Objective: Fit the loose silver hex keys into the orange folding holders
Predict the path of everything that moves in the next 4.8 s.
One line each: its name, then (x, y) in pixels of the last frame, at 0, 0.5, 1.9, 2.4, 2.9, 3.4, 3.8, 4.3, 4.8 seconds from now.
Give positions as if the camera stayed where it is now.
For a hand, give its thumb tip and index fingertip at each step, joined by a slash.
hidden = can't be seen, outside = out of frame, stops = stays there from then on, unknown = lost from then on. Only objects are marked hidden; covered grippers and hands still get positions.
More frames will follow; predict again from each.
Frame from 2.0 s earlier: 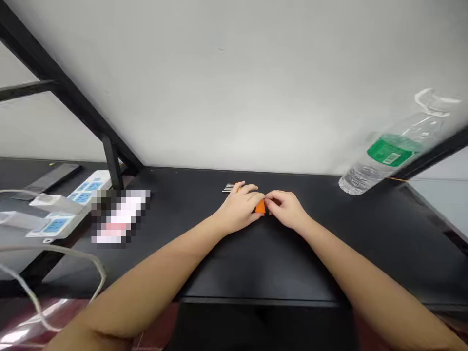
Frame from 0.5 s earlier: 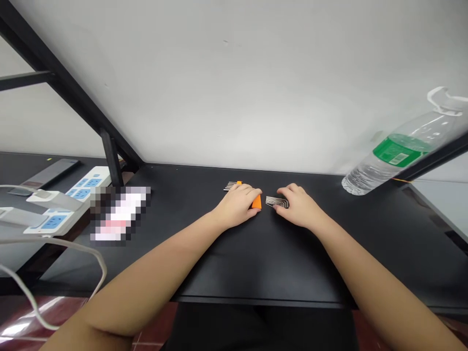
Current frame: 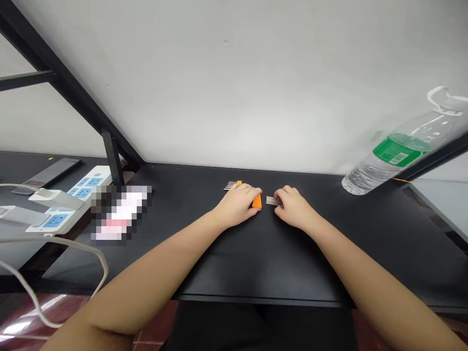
large silver hex key: hidden (278, 199) (277, 190) (270, 197) (271, 196) (266, 203) (263, 204) (260, 205) (260, 206)
left hand: (258, 207)/(263, 194) (257, 207)/(260, 192) (257, 203)/(259, 187) (257, 201)/(258, 185) (257, 201)/(257, 185) (261, 205)/(262, 190) (263, 205)/(266, 188) (252, 200)/(258, 184) (253, 202)/(257, 187)
right hand: (280, 207)/(275, 200) (292, 197)/(288, 198) (287, 194)/(285, 193) (281, 198)/(277, 201) (284, 196)/(279, 199) (274, 204)/(269, 206) (264, 204)/(266, 207) (281, 198)/(277, 194) (289, 204)/(288, 205)

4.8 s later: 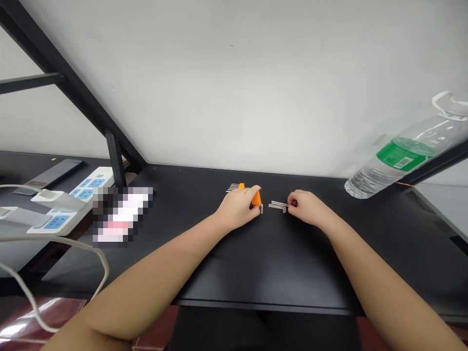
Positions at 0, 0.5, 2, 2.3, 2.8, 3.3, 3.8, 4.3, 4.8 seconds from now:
large silver hex key: (262, 209) (261, 209) (269, 213) (265, 208) (266, 209) (266, 209) (267, 214) (267, 212) (271, 216)
silver hex key: (280, 203) (280, 201) (268, 206) hidden hidden hidden hidden hidden hidden
silver hex key: hidden hidden hidden (279, 203) (285, 202) (271, 199) (271, 201) (269, 202) (268, 206)
left hand: (255, 205)/(260, 189) (255, 205)/(260, 189) (260, 207)/(265, 197) (260, 205)/(262, 192) (260, 206)/(261, 192) (259, 207)/(261, 195) (260, 210)/(263, 199) (260, 209)/(261, 197) (263, 210)/(266, 198)
right hand: (291, 207)/(290, 209) (291, 208)/(290, 206) (270, 203)/(271, 202) (293, 203)/(289, 205) (293, 207)/(293, 207) (284, 200)/(274, 201) (286, 202)/(274, 205) (286, 205)/(272, 206) (271, 206)/(269, 210)

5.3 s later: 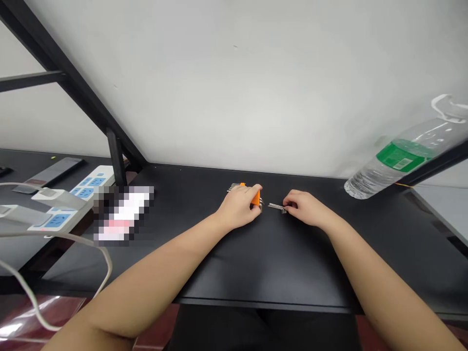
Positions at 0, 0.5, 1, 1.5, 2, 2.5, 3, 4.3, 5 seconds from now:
orange hex key holder: (257, 199) (256, 200) (259, 203) (262, 205) (260, 203) (260, 202) (261, 202) (265, 207) (261, 203)
silver hex key: hidden (279, 206) (270, 200) (270, 203) hidden hidden hidden hidden hidden
small silver hex key: hidden hidden hidden hidden (282, 205) (283, 202) (270, 201) (272, 203) hidden
left hand: (256, 204)/(263, 192) (256, 206)/(263, 194) (258, 209)/(264, 196) (261, 209)/(266, 197) (260, 208)/(266, 196) (259, 207)/(265, 194) (260, 208)/(267, 195) (264, 212)/(270, 201) (261, 208)/(266, 196)
right hand: (289, 206)/(286, 209) (289, 212)/(288, 211) (283, 201)/(276, 205) (280, 203)/(270, 205) (282, 199)/(277, 200) (290, 207)/(291, 209) (279, 204)/(270, 205) (276, 202)/(274, 203) (290, 210)/(290, 212)

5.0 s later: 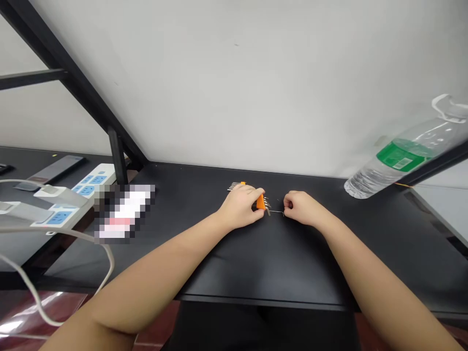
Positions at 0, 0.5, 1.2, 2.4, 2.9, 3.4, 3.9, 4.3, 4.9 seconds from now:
thin silver hex key: (276, 212) (276, 212) (276, 212) (277, 210) (272, 200) stops
right hand: (289, 209)/(290, 211) (282, 199)/(273, 201) (283, 201)/(271, 202) (277, 207)/(277, 208) (281, 208)/(280, 210) (280, 201)/(273, 204) (281, 201)/(274, 203) (281, 200)/(273, 202) (276, 199)/(269, 199)

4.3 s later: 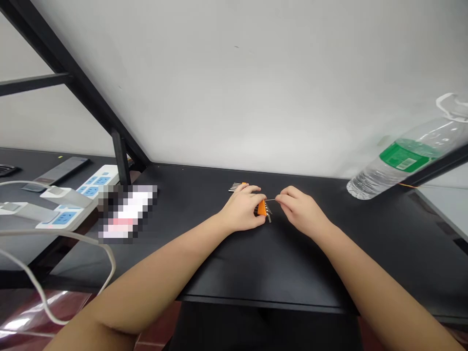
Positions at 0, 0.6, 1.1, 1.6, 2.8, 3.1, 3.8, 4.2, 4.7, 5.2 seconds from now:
orange hex key holder: (262, 209) (265, 208) (266, 210) (269, 208) (292, 199) (298, 196) stops
orange hex key holder: (241, 185) (241, 185) (241, 185) (241, 185) (245, 192) (258, 198) (257, 199) (253, 197) stops
large silver hex key: hidden hidden hidden hidden (252, 196) (263, 201) (262, 205) (259, 201) (261, 201) (263, 198)
left hand: (264, 215)/(267, 200) (266, 216)/(271, 200) (269, 215)/(275, 198) (271, 215)/(276, 193) (249, 196)/(248, 189) (259, 202)/(265, 197) (255, 204)/(261, 188) (252, 202)/(258, 190) (253, 201)/(257, 185) (249, 199)/(255, 185)
right hand: (282, 201)/(274, 202) (277, 200)/(270, 200) (273, 200)/(275, 200) (266, 204)/(271, 207) (278, 194)/(276, 190) (263, 203)/(262, 199) (259, 208)/(262, 202) (261, 206)/(260, 203) (268, 199)/(267, 195) (270, 202)/(270, 201)

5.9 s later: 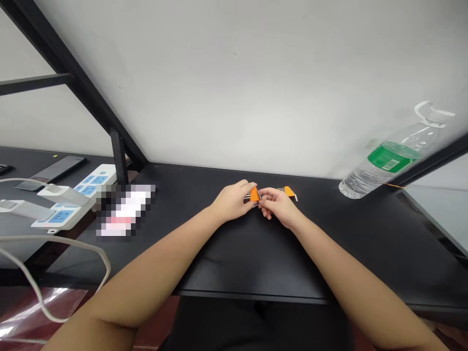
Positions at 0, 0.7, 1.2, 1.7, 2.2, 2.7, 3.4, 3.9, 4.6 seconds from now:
orange hex key holder: (254, 195) (247, 188) (249, 190) (254, 196) (251, 191) (253, 194) (257, 199) (252, 194) (258, 200)
silver hex key: hidden hidden hidden (261, 194) (259, 202) (257, 205) (258, 205) (259, 205) hidden
left hand: (254, 201)/(258, 186) (248, 194)/(249, 182) (251, 197)/(252, 185) (255, 203)/(257, 187) (252, 199)/(253, 184) (254, 202)/(256, 186) (257, 206)/(260, 191) (252, 201)/(255, 186) (258, 206)/(260, 195)
right hand: (259, 204)/(257, 195) (269, 202)/(265, 200) (265, 208)/(265, 208) (265, 199)/(262, 193) (266, 202)/(265, 202) (265, 207)/(261, 204) (263, 203)/(259, 198) (277, 203)/(271, 201) (264, 202)/(260, 197)

